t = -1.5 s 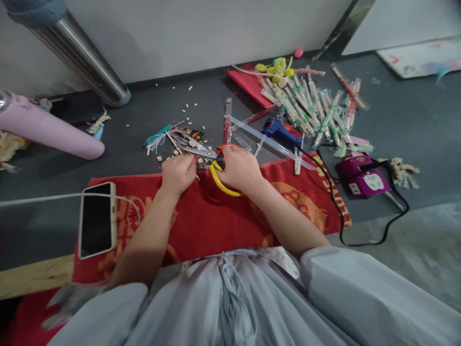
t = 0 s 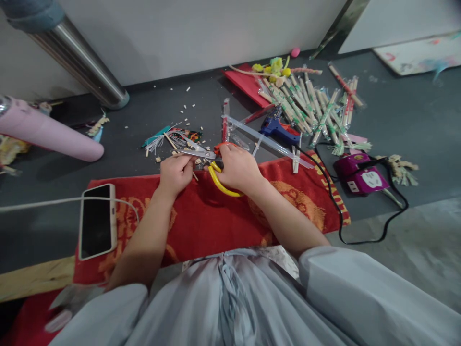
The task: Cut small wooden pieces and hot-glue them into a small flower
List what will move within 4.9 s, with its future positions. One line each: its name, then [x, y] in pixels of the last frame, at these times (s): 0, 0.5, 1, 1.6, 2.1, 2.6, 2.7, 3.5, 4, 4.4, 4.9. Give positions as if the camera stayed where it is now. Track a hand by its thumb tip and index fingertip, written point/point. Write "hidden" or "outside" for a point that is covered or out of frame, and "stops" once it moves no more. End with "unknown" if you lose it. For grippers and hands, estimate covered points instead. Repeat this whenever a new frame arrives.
short wooden stick: [193, 158] [195, 157] [194, 158] [194, 159] [193, 158] [201, 158] [201, 158] [175, 146] [110, 139] [107, 147] [115, 146]
left hand: [192, 159]/[196, 161] [196, 158]/[196, 159] [193, 159]/[197, 161] [193, 160]/[198, 162] [192, 160]/[194, 165] [199, 162]/[200, 168] [199, 158]/[200, 168] [179, 149]/[180, 159] [126, 151]/[118, 146] [124, 156]/[116, 154] [126, 153]/[121, 154]
right hand: [204, 165]/[218, 153] [204, 163]/[220, 153] [200, 168]/[219, 153] [201, 168]/[219, 154] [206, 165]/[220, 155] [204, 162]/[223, 162] [206, 160]/[225, 160] [205, 163]/[225, 159] [209, 165]/[223, 161] stops

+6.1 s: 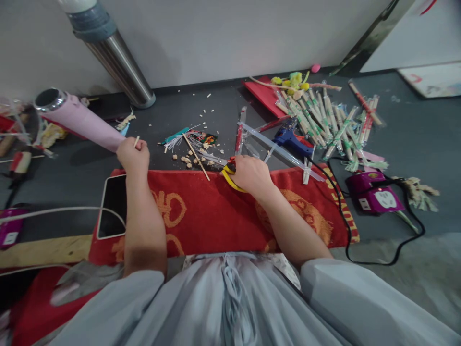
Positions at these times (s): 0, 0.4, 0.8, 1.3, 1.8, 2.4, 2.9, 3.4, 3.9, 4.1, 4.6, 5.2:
scissors with yellow and red handles: [226, 164] [226, 165] [226, 163] [228, 160] [231, 158] [238, 152] [230, 157] stops
short wooden stick: [157, 139] [157, 141] [157, 141] [154, 135] [197, 139] [206, 149] stops
right hand: [225, 170]/[234, 167] [223, 170]/[233, 166] [224, 170]/[234, 165] [226, 166]/[238, 163] [230, 164]/[241, 159] [230, 157]/[243, 150] [224, 165]/[237, 156] [220, 167]/[234, 157] [221, 167]/[233, 159] [219, 166]/[234, 161] [217, 164]/[234, 161] [215, 167]/[234, 162]

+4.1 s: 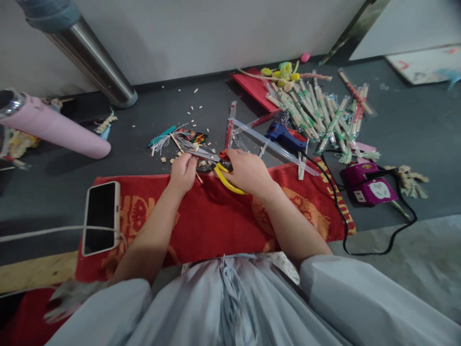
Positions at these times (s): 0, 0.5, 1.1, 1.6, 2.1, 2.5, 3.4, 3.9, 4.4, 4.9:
left hand: [197, 154]/[200, 163] [196, 153]/[200, 160] [199, 156]/[198, 166] [200, 156]/[197, 165] [199, 155]/[199, 165] [199, 155]/[198, 165] [200, 160]/[203, 165] [201, 159]/[203, 167] [207, 159]/[204, 169] [203, 158]/[204, 166]

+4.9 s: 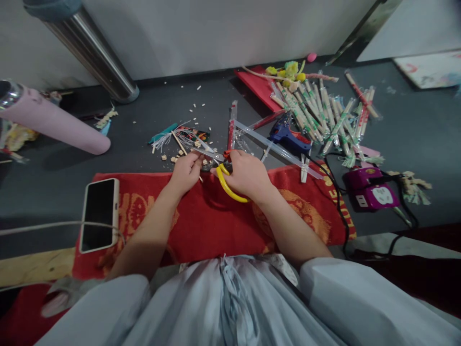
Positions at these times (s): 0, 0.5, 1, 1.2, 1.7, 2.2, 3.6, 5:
scissors with yellow and red handles: [223, 161] [224, 160] [225, 162] [224, 162] [222, 162] [224, 162] [224, 163] [213, 162]
short wooden stick: [200, 157] hidden hidden hidden hidden hidden hidden [191, 151]
left hand: [204, 157]/[205, 166] [199, 160]/[200, 169] [197, 164]/[199, 171] [198, 163]/[200, 170] [197, 162]/[199, 169] [198, 165]/[202, 170] [197, 165]/[207, 164] [196, 151]/[198, 158]
right hand: [210, 168]/[228, 160] [210, 169]/[228, 157] [209, 171]/[228, 158] [210, 170]/[228, 159] [209, 169]/[228, 161] [208, 174]/[228, 158] [208, 175]/[226, 159] [209, 174]/[221, 168]

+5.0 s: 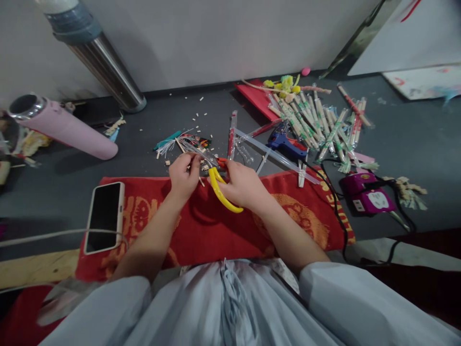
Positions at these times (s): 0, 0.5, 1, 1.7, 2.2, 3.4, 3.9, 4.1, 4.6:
left hand: [199, 156]/[201, 163] [197, 157]/[198, 165] [198, 158]/[200, 166] [198, 157]/[202, 167] [200, 157]/[202, 169] [204, 162]/[202, 176] [203, 158]/[205, 170] [205, 162]/[201, 173] [202, 164]/[199, 174]
right hand: [211, 178]/[222, 173] [210, 178]/[219, 177] [212, 179]/[221, 171] [204, 179]/[223, 160] [205, 179]/[224, 164] [205, 185]/[222, 167] stops

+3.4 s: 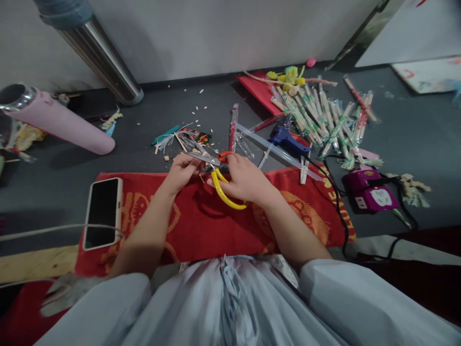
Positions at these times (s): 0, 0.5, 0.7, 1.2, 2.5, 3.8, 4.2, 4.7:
scissors with yellow and red handles: [218, 164] [218, 163] [218, 162] [218, 162] [220, 158] [224, 153] stops
left hand: [203, 158]/[201, 172] [203, 154]/[205, 165] [204, 158]/[201, 168] [201, 159]/[198, 170] [204, 154]/[204, 164] [221, 179]/[210, 185] [216, 174]/[208, 180] [216, 174]/[205, 180]
right hand: [205, 181]/[222, 163] [208, 174]/[224, 164] [213, 173]/[224, 163] [213, 174]/[225, 164] [208, 174]/[226, 153] [216, 172]/[233, 156] [221, 166]/[232, 154] [240, 154]/[234, 155]

